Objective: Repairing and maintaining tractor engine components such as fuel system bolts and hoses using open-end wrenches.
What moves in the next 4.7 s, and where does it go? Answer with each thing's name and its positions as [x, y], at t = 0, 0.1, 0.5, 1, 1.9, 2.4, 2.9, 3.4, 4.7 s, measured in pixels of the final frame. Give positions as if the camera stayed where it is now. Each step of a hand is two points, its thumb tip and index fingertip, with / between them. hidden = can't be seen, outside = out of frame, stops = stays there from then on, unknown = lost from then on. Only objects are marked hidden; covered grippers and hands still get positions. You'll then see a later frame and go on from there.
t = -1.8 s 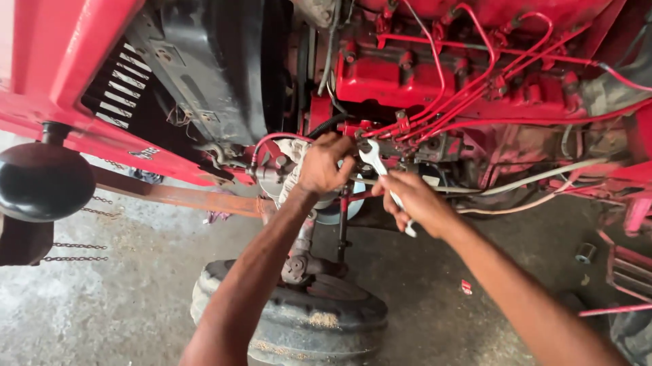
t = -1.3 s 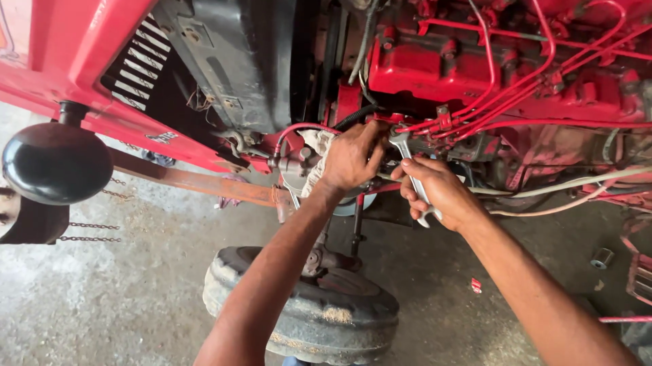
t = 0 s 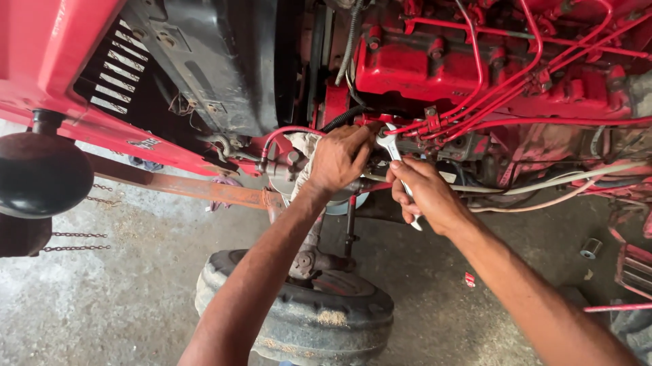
large silver open-end wrench: [402, 178] [392, 184] [385, 182] [382, 178] [383, 256] [386, 262] [459, 333] outside outside
dirty white rag: [304, 161] [304, 161] [304, 161] [304, 161] [335, 143] [272, 183] outside outside outside
left hand: [369, 143]/[373, 134] [367, 146]/[374, 127] [367, 144]/[371, 133] [367, 146]/[379, 124] [328, 146]/[328, 133] [208, 159]/[248, 146] [453, 323]/[455, 329] outside outside
right hand: [396, 162]/[392, 181] [389, 168]/[382, 185] [388, 167]/[378, 184] [379, 173]/[383, 201] [381, 262]/[369, 279] [386, 274]/[366, 281] outside/[494, 351] outside outside

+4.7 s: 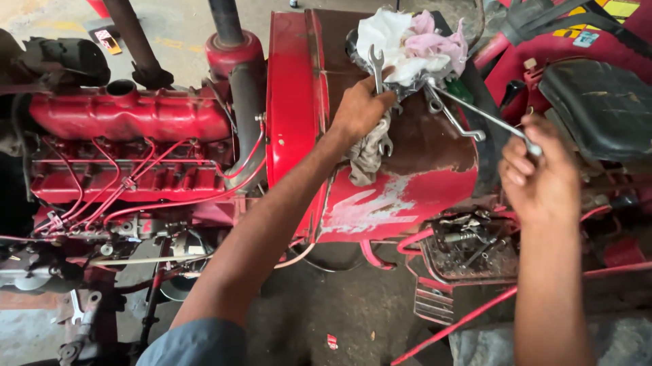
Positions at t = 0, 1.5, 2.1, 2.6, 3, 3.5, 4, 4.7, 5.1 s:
large silver open-end wrench: [381, 99] [121, 259] [108, 251] [104, 254] [115, 253] [117, 251] [106, 256] [113, 262] [122, 246]
dirty white rag: [369, 150] [122, 294] [114, 283] [113, 282] [109, 293] [119, 290] [112, 304] [126, 306] [152, 276]
long ring wrench: [481, 114] [134, 264] [140, 258] [141, 256] [170, 289] [164, 299] [152, 329] [180, 318] [191, 274]
left hand: [390, 97]/[387, 69] [113, 251]/[133, 251] [102, 242]/[119, 245] [97, 245]/[115, 245] [114, 253]/[130, 257] [115, 251]/[133, 255] [103, 257]/[116, 273] [111, 262]/[125, 276] [119, 246]/[138, 253]
right hand: [535, 135]/[529, 132] [122, 287]/[124, 284] [133, 277]/[131, 273] [131, 275]/[129, 268] [173, 290]/[173, 283] [159, 304]/[167, 292] [142, 321]/[148, 330] [168, 320]/[179, 315] [186, 279]/[193, 270]

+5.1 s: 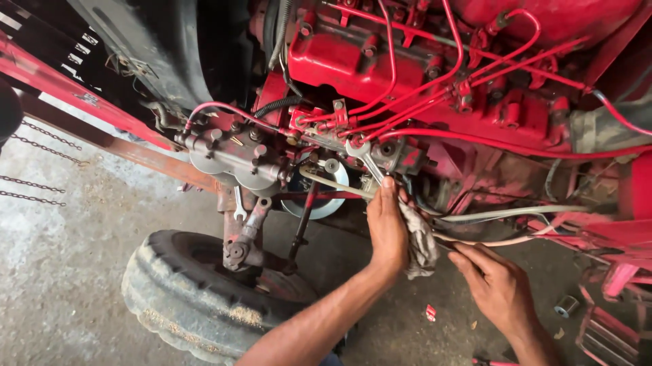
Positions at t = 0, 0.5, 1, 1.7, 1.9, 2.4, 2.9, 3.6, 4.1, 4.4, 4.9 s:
dirty white rag: [419, 239] [423, 231] [424, 231] [424, 231] [424, 229] [422, 229] [418, 230] [359, 250] [345, 254] [345, 256] [357, 256]
long ring wrench: [461, 252] [465, 241] [463, 242] [467, 242] [467, 242] [463, 239] [457, 238] [458, 246] [442, 258] [432, 265] [429, 271]
left hand: [383, 180]/[403, 199] [387, 173]/[406, 191] [388, 172]/[406, 190] [386, 173]/[407, 190] [386, 173]/[407, 190] [384, 171]/[404, 188] [383, 172]/[404, 188] [366, 203]/[376, 201] [353, 214]/[367, 203] [351, 213]/[366, 203] [359, 218]/[375, 202]
right hand: [455, 258]/[458, 245] [460, 245]/[462, 233] [459, 247]/[460, 235] [460, 246]/[462, 235] [460, 243]/[461, 231] [453, 238]/[452, 227] [448, 239]/[448, 228] [437, 239]/[443, 233] [421, 249]/[427, 242] [411, 252]/[419, 251] [408, 258]/[415, 257]

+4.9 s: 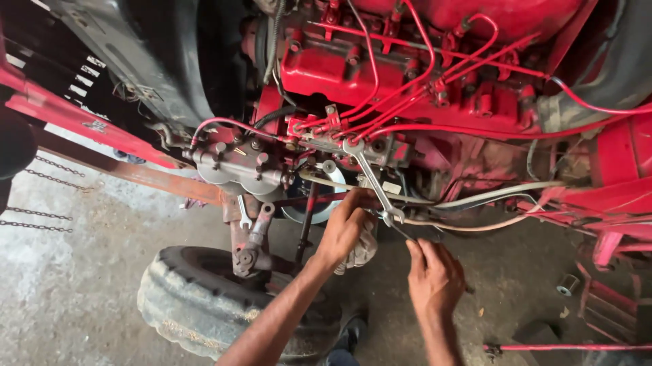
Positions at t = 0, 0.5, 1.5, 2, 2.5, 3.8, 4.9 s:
large silver open-end wrench: [373, 182] [367, 183] [355, 180] [348, 179] [350, 179] [347, 182] [352, 187]
dirty white rag: [362, 247] [358, 241] [366, 230] [350, 230] [357, 233] [346, 236] [293, 232]
long ring wrench: [428, 254] [403, 253] [406, 252] [387, 256] [394, 258] [378, 264] [369, 262]
left hand: [360, 212]/[373, 196] [357, 203]/[369, 190] [355, 173]/[368, 184] [346, 168]/[357, 180] [350, 173]/[362, 186] [345, 174]/[356, 189] [299, 177]/[304, 193]
right hand: [408, 245]/[414, 244] [401, 246]/[408, 245] [398, 251]/[401, 241] [377, 252]/[381, 240] [385, 254]/[389, 243] [366, 258]/[360, 255] [359, 252]/[352, 262]

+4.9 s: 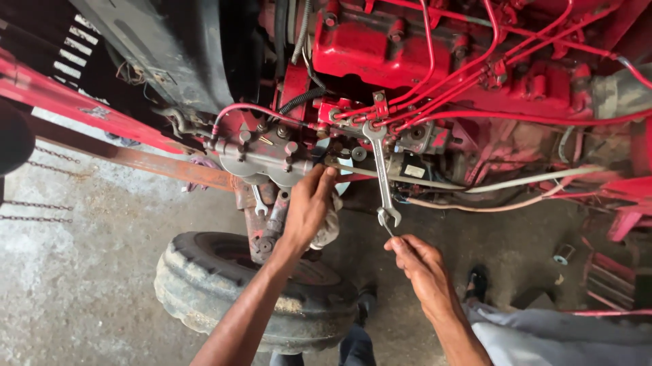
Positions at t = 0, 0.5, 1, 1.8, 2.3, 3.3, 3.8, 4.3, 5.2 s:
large silver open-end wrench: [382, 175] [375, 179] [370, 176] [379, 168] [380, 164] [367, 168] [364, 173] [365, 176] [354, 165]
dirty white rag: [326, 227] [337, 234] [355, 225] [401, 226] [401, 215] [371, 223] [355, 228] [353, 230] [367, 221]
long ring wrench: [403, 252] [390, 255] [373, 251] [437, 235] [438, 229] [404, 249] [395, 247] [386, 248] [405, 244]
left hand: [330, 168]/[334, 184] [348, 177]/[352, 191] [373, 172]/[370, 185] [372, 157]/[392, 170] [371, 152]/[391, 165] [366, 155]/[376, 179] [365, 160]/[373, 181] [367, 165]/[375, 182] [348, 151]/[368, 170]
right hand: [393, 243]/[384, 252] [381, 243]/[372, 251] [372, 243]/[365, 251] [423, 233]/[427, 248] [419, 224]/[416, 222] [388, 233]/[389, 240] [375, 237]/[380, 247] [377, 241]/[378, 253] [388, 235]/[389, 234]

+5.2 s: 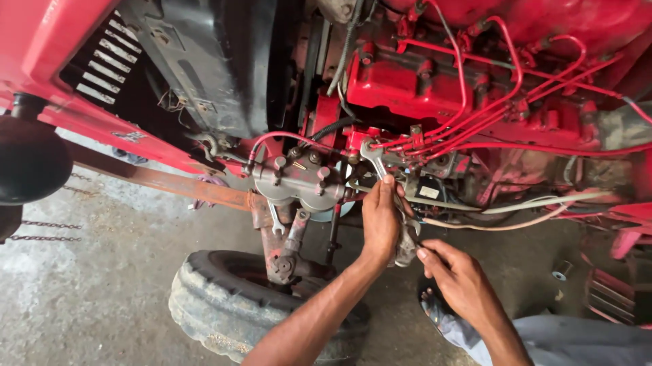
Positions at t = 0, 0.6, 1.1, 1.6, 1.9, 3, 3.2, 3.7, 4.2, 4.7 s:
large silver open-end wrench: [390, 189] [383, 186] [378, 186] [376, 190] [375, 189] [374, 191] [371, 191] [367, 189] [368, 191] [382, 222]
dirty white rag: [404, 242] [389, 238] [349, 246] [354, 262] [364, 263] [379, 304] [376, 305] [364, 300] [350, 247] [360, 280]
long ring wrench: [438, 263] [414, 257] [411, 258] [402, 262] [401, 261] [391, 262] [391, 261] [381, 258] [386, 263] [401, 317]
left hand: [385, 176]/[403, 193] [381, 178]/[394, 196] [350, 191]/[361, 204] [365, 202]/[372, 219] [373, 207]/[379, 217] [395, 247]/[404, 257] [393, 247]/[402, 256] [384, 245]/[391, 254] [377, 205]/[368, 215] [383, 222]/[386, 239]
right hand: [421, 255]/[420, 254] [403, 253]/[396, 267] [398, 245]/[400, 262] [391, 247]/[394, 263] [389, 248]/[392, 263] [389, 257]/[390, 257] [388, 256]/[390, 254] [376, 257]/[380, 256] [375, 257]/[380, 266] [394, 317]/[393, 304]

